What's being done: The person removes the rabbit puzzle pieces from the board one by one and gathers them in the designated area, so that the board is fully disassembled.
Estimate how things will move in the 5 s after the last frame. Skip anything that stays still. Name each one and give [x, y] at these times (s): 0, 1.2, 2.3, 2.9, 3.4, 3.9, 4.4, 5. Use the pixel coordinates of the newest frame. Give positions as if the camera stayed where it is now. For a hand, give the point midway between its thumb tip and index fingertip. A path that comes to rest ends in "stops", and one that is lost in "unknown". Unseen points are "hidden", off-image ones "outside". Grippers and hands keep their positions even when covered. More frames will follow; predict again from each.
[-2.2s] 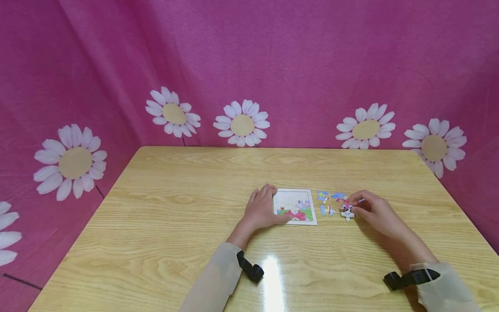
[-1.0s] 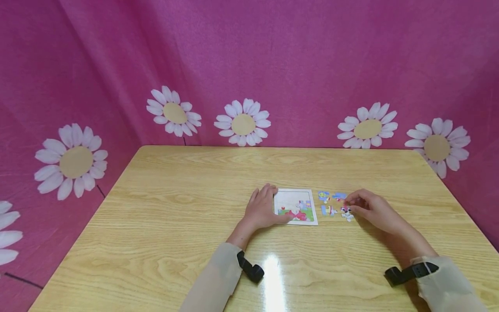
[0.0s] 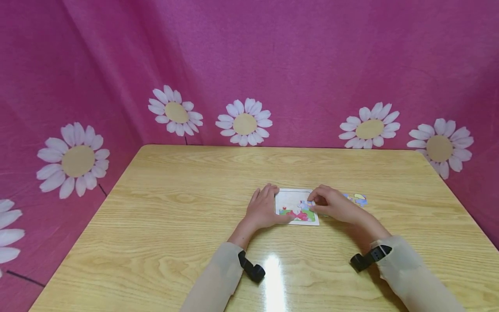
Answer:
pale blue and lilac puzzle piece: [306, 205] [307, 205] [345, 210] [360, 212] [367, 215] stops
right hand: [310, 203] [313, 200] [351, 205] [364, 207] [371, 210] [370, 208] [363, 208] [314, 208]

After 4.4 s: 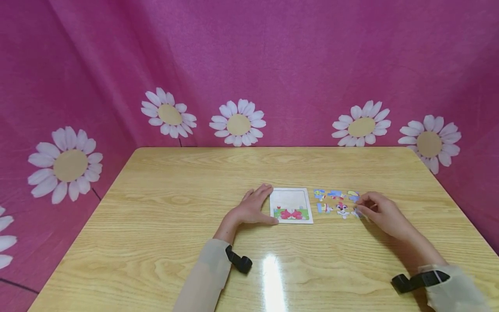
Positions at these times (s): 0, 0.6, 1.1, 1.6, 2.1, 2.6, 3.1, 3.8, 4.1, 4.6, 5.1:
green corner puzzle piece with red tab: [278, 212] [278, 212] [278, 212] [277, 213] [278, 212] [279, 212] [279, 213] [304, 214] [314, 219] [324, 225] [326, 226]
right hand: [355, 203] [308, 205] [288, 208] [282, 209] [282, 208] [283, 208] [283, 207] [307, 208] [316, 212] [325, 218] [327, 218]

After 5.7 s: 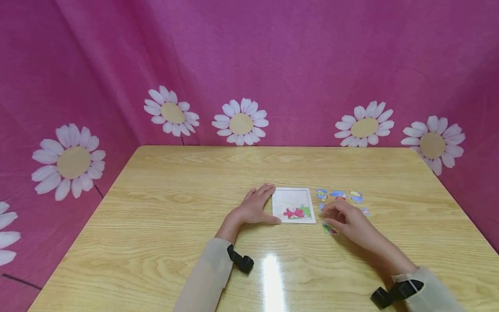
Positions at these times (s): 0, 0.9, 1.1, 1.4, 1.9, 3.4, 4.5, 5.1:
red dress puzzle piece: [292, 213] [292, 214] [292, 213] [291, 214] [292, 214] [323, 217] [348, 226] [348, 226]
right hand: [322, 214] [297, 210] [297, 210] [297, 210] [298, 210] [330, 213] [355, 221] [354, 220]

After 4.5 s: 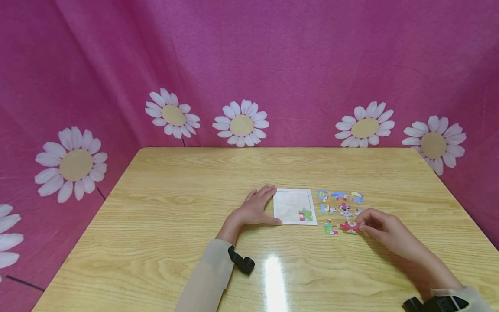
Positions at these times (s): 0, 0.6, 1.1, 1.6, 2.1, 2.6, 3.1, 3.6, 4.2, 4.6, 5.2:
green and pink corner puzzle piece: [306, 215] [306, 215] [306, 215] [306, 215] [306, 215] [306, 214] [306, 215] [316, 215] [342, 219] [360, 224] hidden
right hand: [356, 222] [355, 221] [354, 220] [335, 216] [309, 212] [305, 210] [308, 208] [319, 208] [344, 212] [359, 216] unknown

